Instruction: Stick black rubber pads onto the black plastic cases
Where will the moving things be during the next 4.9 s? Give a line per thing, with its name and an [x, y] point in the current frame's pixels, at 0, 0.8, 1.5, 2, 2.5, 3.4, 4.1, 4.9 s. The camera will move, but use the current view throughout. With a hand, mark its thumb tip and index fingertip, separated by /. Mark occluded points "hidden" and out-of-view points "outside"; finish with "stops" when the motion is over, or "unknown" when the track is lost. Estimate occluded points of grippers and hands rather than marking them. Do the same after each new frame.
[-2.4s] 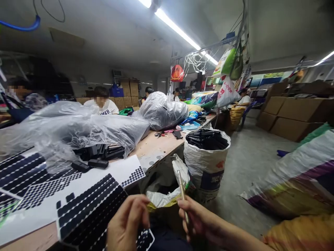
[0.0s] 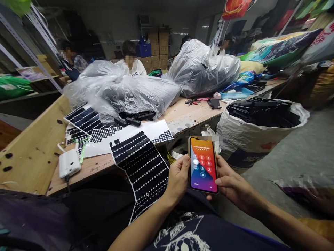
smartphone in a gold case: [203, 165] [205, 165] [199, 174] stops
left hand: [190, 155]/[197, 165] [192, 157]/[198, 167] [182, 151]/[180, 167] [180, 151]/[180, 166] [182, 152]/[183, 165] [182, 151]/[179, 168] [185, 153]/[182, 166] [181, 152]/[182, 167]
right hand: [212, 180]/[204, 155] [215, 187]/[204, 154] [208, 192]/[198, 160] [206, 191]/[198, 159] [207, 190]/[198, 160] [206, 189]/[199, 159] [205, 187]/[199, 159] [206, 189]/[199, 158]

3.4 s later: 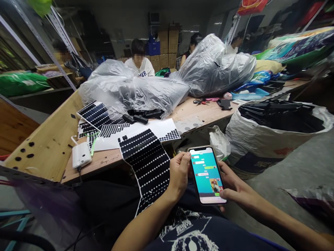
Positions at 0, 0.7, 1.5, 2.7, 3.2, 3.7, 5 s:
left hand: [192, 150]/[188, 167] [195, 152]/[190, 165] [191, 151]/[190, 166] [191, 152]/[189, 166] [191, 151]/[188, 166] [191, 152]/[190, 165] [199, 157]/[199, 162]
right hand: [215, 190]/[207, 160] [214, 187]/[207, 160] [215, 190]/[207, 159] [212, 183]/[206, 162] [213, 190]/[207, 160] [213, 188]/[206, 161] [214, 187]/[207, 159]

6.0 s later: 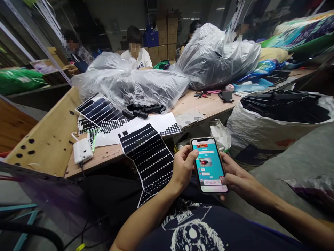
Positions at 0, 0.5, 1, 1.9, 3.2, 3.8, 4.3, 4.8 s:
long sheet of black oval pads: [149, 160] [149, 160] [149, 160] [149, 160] [149, 160] [148, 158] [144, 148] [143, 137]
left hand: [199, 150]/[201, 151] [198, 150]/[201, 152] [198, 150]/[201, 153] [194, 145]/[194, 158] [154, 138]/[153, 134] [125, 156]/[131, 162] [129, 148]/[133, 153] [133, 139]/[137, 140]

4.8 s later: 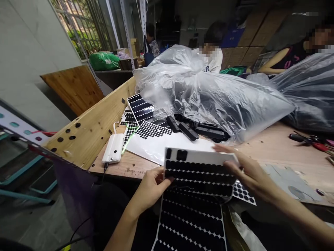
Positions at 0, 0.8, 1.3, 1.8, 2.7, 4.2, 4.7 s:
long sheet of black oval pads: [195, 197] [196, 193] [196, 192] [199, 190] [185, 192] stops
white sheet of small round pads: [185, 147] [185, 154] [186, 153] [182, 153] stops
black plastic case: [187, 132] [187, 132] [187, 132] [187, 132] [180, 158] [176, 157] [182, 163]
black plastic case: [192, 131] [192, 131] [192, 131] [192, 131] [191, 152] [202, 145] [202, 145]
black oval rubber pad: hidden hidden hidden hidden hidden [184, 168] [195, 152]
left hand: [174, 176]/[176, 176] [179, 181]/[175, 160] [158, 166]/[164, 162] [208, 181]/[201, 182] [179, 142]/[190, 155] [177, 151]/[177, 144] [180, 160]/[186, 148]

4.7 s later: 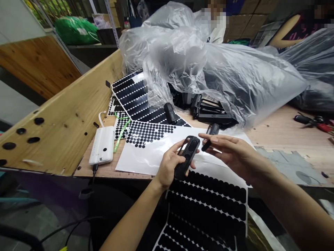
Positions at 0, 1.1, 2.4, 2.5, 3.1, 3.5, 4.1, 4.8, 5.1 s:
black plastic case: [186, 157] [187, 156] [187, 156] [186, 154] [186, 157] [185, 153] [185, 154] [185, 153] [178, 150]
black oval rubber pad: [206, 146] [194, 145] [193, 145] [195, 145] [193, 144] [190, 141] [189, 140] [191, 141] [181, 137]
small round black rubber pad: hidden hidden hidden hidden [263, 163] [248, 155] [190, 150] [189, 153] hidden
left hand: [188, 156]/[191, 140] [188, 156]/[191, 139] [192, 154]/[191, 139] [194, 154]/[191, 140] [185, 149]/[190, 141] [183, 150]/[189, 139] [186, 150]/[186, 137] [190, 152]/[190, 138] [183, 145]/[181, 137]
right hand: [210, 139]/[204, 138] [196, 139]/[194, 144] [195, 143]/[197, 133] [197, 145]/[198, 131] [263, 161]/[262, 164] [247, 157]/[248, 158] [189, 152]/[191, 155] [187, 154]/[193, 152] [206, 132]/[218, 131]

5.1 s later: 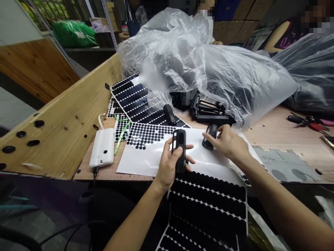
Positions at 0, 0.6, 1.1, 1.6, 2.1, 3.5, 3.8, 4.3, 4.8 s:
black plastic case: [179, 151] [174, 145] [172, 146] [170, 149] [169, 149] [175, 154] stops
black plastic case: [210, 137] [186, 146] [183, 149] [177, 151] [175, 150] [181, 158] stops
black oval rubber pad: hidden hidden hidden hidden [187, 164] [195, 146] [189, 145] [188, 144] [187, 144]
left hand: [184, 145]/[181, 138] [183, 144]/[180, 139] [183, 144]/[178, 135] [171, 139]/[175, 136] [172, 142]/[177, 140] [178, 145]/[186, 144] [178, 145]/[187, 143] stops
right hand: [205, 132]/[217, 131] [188, 153]/[186, 143] [185, 156]/[187, 154] [183, 151]/[184, 145] [189, 158]/[186, 156] [198, 139]/[193, 138] [191, 139]/[190, 141] [190, 140]/[189, 140] [189, 140]/[190, 143]

